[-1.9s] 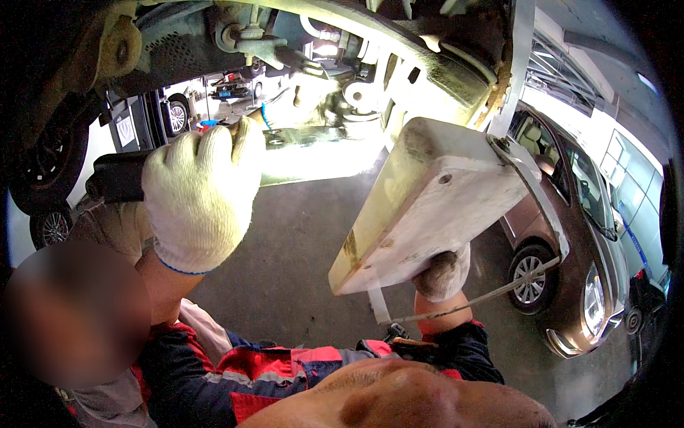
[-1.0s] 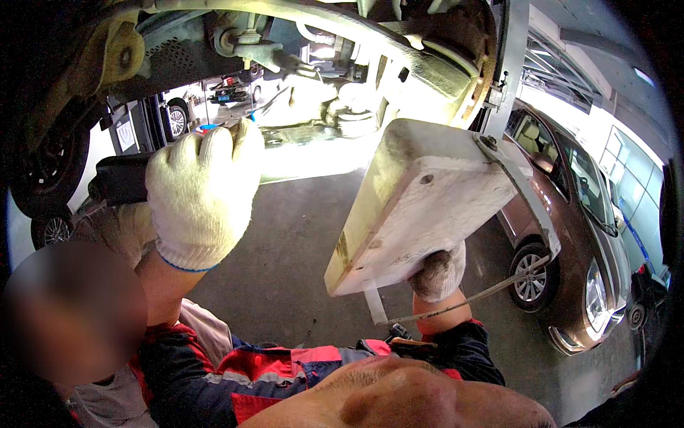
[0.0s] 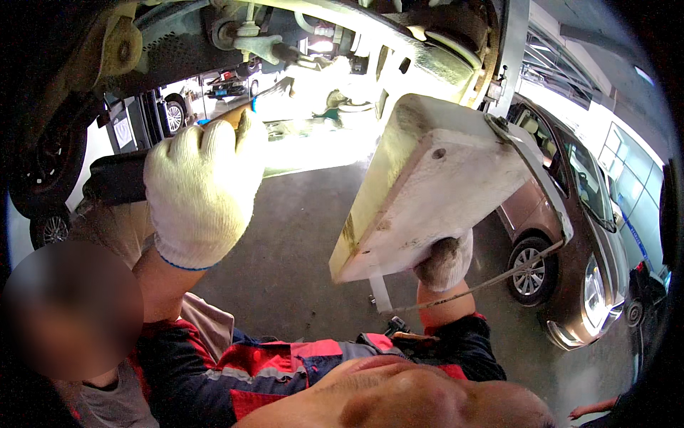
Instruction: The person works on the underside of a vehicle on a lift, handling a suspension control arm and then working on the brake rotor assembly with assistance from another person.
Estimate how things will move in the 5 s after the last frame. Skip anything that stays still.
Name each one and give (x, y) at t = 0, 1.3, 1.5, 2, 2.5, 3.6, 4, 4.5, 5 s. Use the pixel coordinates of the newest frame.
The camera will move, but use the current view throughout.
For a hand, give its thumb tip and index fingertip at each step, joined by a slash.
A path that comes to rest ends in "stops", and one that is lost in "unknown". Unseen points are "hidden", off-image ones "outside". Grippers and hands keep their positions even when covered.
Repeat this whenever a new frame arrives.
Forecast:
white LED work light with metal bracket: (430, 186) (458, 181) (457, 181) (459, 170) (455, 182) (430, 197) (412, 213) (403, 212) (385, 211)
black suspension control arm: (267, 150) (276, 157) (275, 157) (278, 156) (293, 151) (176, 133) (185, 133) (176, 134) (169, 135)
left hand: (235, 149)/(245, 117) (251, 153)/(264, 112) (251, 152)/(265, 112) (247, 147)/(262, 112) (257, 148)/(268, 118) (355, 143)/(355, 135) (363, 136)/(362, 126) (325, 141)/(325, 133) (315, 143)/(330, 124)
right hand: (463, 216)/(440, 191) (475, 223)/(464, 188) (481, 225)/(466, 188) (467, 216)/(461, 181) (470, 233)/(459, 189) (456, 230)/(444, 198) (441, 232)/(426, 206) (426, 252)/(407, 206) (407, 228)/(384, 199)

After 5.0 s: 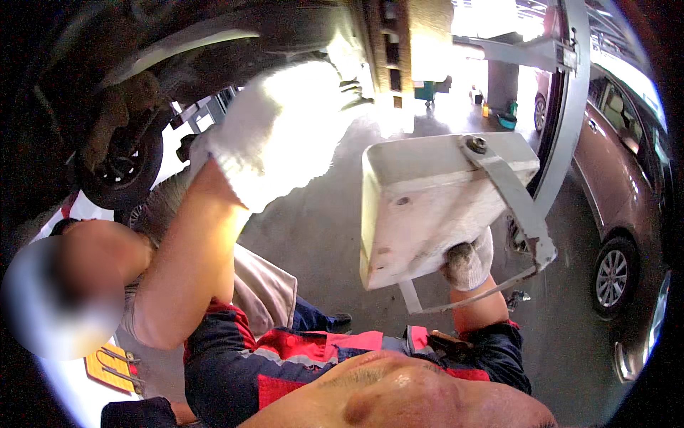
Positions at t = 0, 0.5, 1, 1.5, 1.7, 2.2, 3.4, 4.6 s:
white LED work light with metal bracket: (438, 203) (447, 207) (453, 210) (463, 216) (472, 215) (481, 217) (518, 211) (491, 207)
black suspension control arm: (187, 147) (296, 132) (293, 135) (297, 134) (299, 134) (297, 130) (296, 128) (312, 125)
left hand: (334, 132)/(347, 110) (268, 144)/(264, 118) (261, 142)/(260, 111) (263, 132)/(267, 109) (264, 132)/(268, 109) (269, 129)/(269, 102) (266, 120)/(271, 96) (279, 119)/(282, 94)
right hand: (458, 226)/(441, 190) (476, 236)/(459, 201) (474, 222)/(455, 206) (491, 228)/(472, 214) (499, 225)/(482, 209) (502, 238)/(486, 215) (525, 244)/(507, 198) (510, 224)/(481, 191)

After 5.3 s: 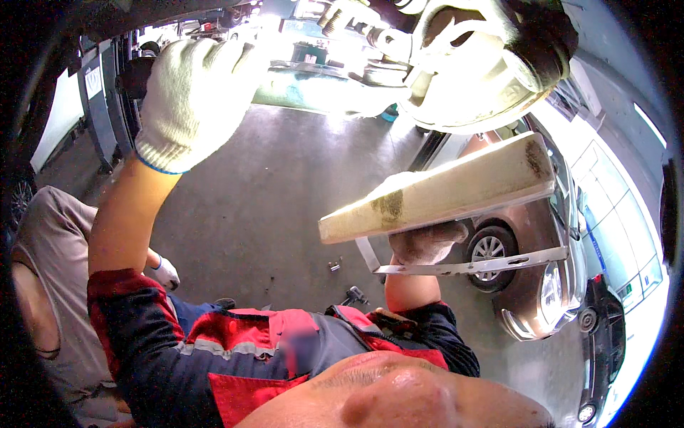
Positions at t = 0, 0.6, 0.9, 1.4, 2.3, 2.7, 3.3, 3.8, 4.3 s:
white LED work light with metal bracket: (444, 190) (441, 191) (438, 192) (433, 189) (434, 190) (434, 194) (434, 191) (430, 182) (430, 192)
left hand: (231, 78)/(253, 44) (235, 83)/(257, 47) (233, 81)/(258, 47) (225, 84)/(253, 46) (220, 70)/(250, 36) (219, 79)/(246, 42) (221, 75)/(249, 38) (221, 69)/(249, 38) (214, 78)/(246, 39)
right hand: (447, 217)/(430, 184) (405, 208)/(423, 191) (394, 204)/(421, 196) (394, 198)/(410, 187) (400, 202)/(418, 187) (394, 203)/(414, 190) (401, 202)/(415, 186) (404, 194)/(412, 180) (419, 194)/(412, 184)

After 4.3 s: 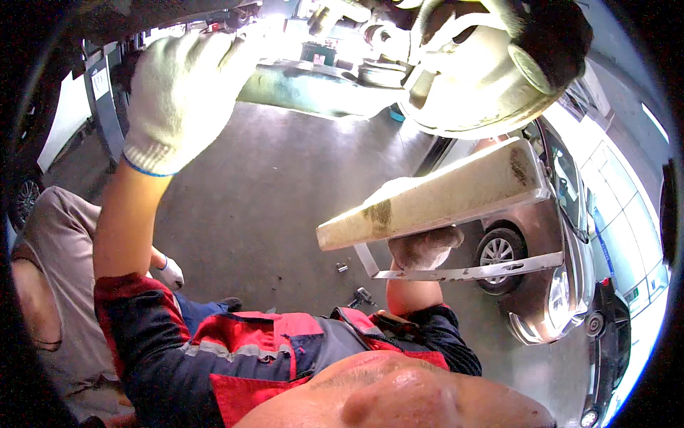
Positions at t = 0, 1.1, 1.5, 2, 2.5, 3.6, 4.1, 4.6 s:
white LED work light with metal bracket: (436, 197) (383, 198) (386, 213) (369, 208) (368, 208) (375, 203) stops
black suspension control arm: (273, 85) (228, 74) (228, 74) (228, 74) (228, 74) (176, 66) (163, 72) (190, 72)
left hand: (214, 83)/(245, 43) (214, 134)/(184, 77) (209, 182)/(168, 128) (340, 403)/outside (356, 400)/(346, 423) (166, 85)/(167, 46) (172, 82)/(169, 60) (162, 81)/(171, 51)
right hand: (425, 199)/(418, 188) (393, 209)/(376, 188) (395, 223)/(376, 200) (383, 223)/(361, 205) (394, 230)/(365, 202) (394, 220)/(358, 196) (407, 226)/(363, 194) (398, 221)/(367, 193)

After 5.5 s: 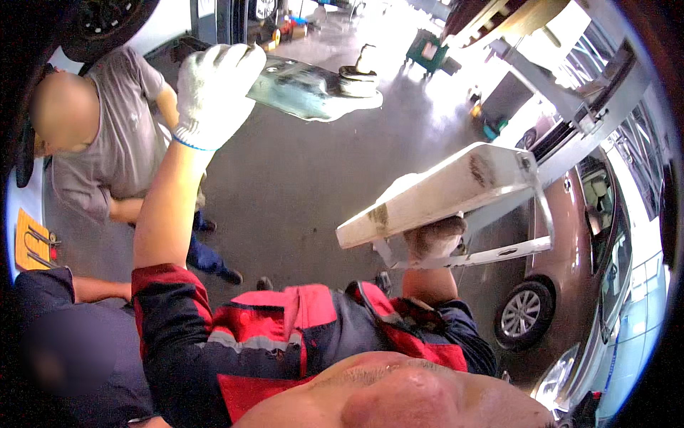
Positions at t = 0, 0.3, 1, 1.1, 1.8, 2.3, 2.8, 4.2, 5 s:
white LED work light with metal bracket: (440, 193) (424, 213) (417, 228) (415, 228) (392, 229) (387, 226) (383, 214) (417, 288) (370, 365)
black suspension control arm: (283, 86) (266, 146) (278, 189) (279, 193) (276, 212) (276, 209) (266, 201) (268, 254) (275, 309)
left hand: (240, 83)/(256, 50) (231, 143)/(246, 112) (276, 181)/(287, 166) (285, 189)/(289, 170) (281, 198)/(281, 186) (275, 197)/(283, 185) (275, 194)/(277, 183) (282, 242)/(273, 242) (285, 301)/(282, 299)
right hand: (444, 207)/(429, 186) (432, 235)/(419, 204) (444, 234)/(404, 209) (440, 229)/(402, 208) (417, 229)/(377, 218) (413, 226)/(369, 217) (409, 218)/(365, 206) (427, 291)/(414, 291) (376, 366)/(374, 368)

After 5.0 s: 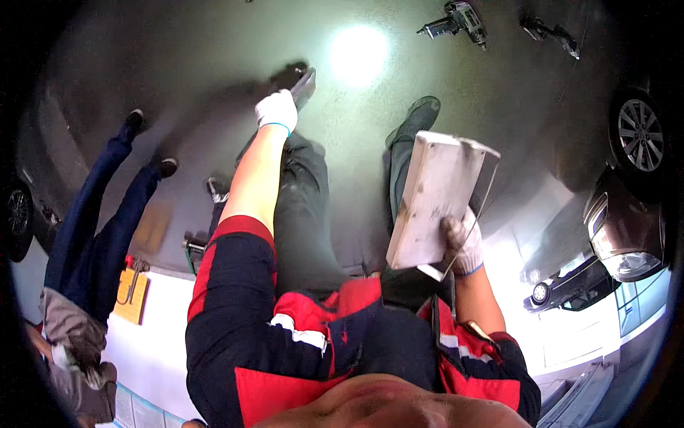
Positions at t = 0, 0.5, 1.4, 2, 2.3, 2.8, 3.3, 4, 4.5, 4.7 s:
white LED work light with metal bracket: (436, 199) (434, 208) (441, 168) (226, 340) (192, 352) (197, 404) outside outside outside outside
black suspension control arm: (286, 102) (299, 62) (285, 51) stops
left hand: (288, 97)/(284, 94) (315, 76)/(304, 53) (214, 165)/(200, 149) (260, 369)/(236, 316) (227, 348)/(201, 323) (205, 404)/(186, 405) outside outside outside outside
right hand: (444, 213)/(443, 196) (438, 226)/(435, 208) (453, 188)/(443, 143) (291, 344)/(247, 296) (251, 377)/(198, 349) unknown

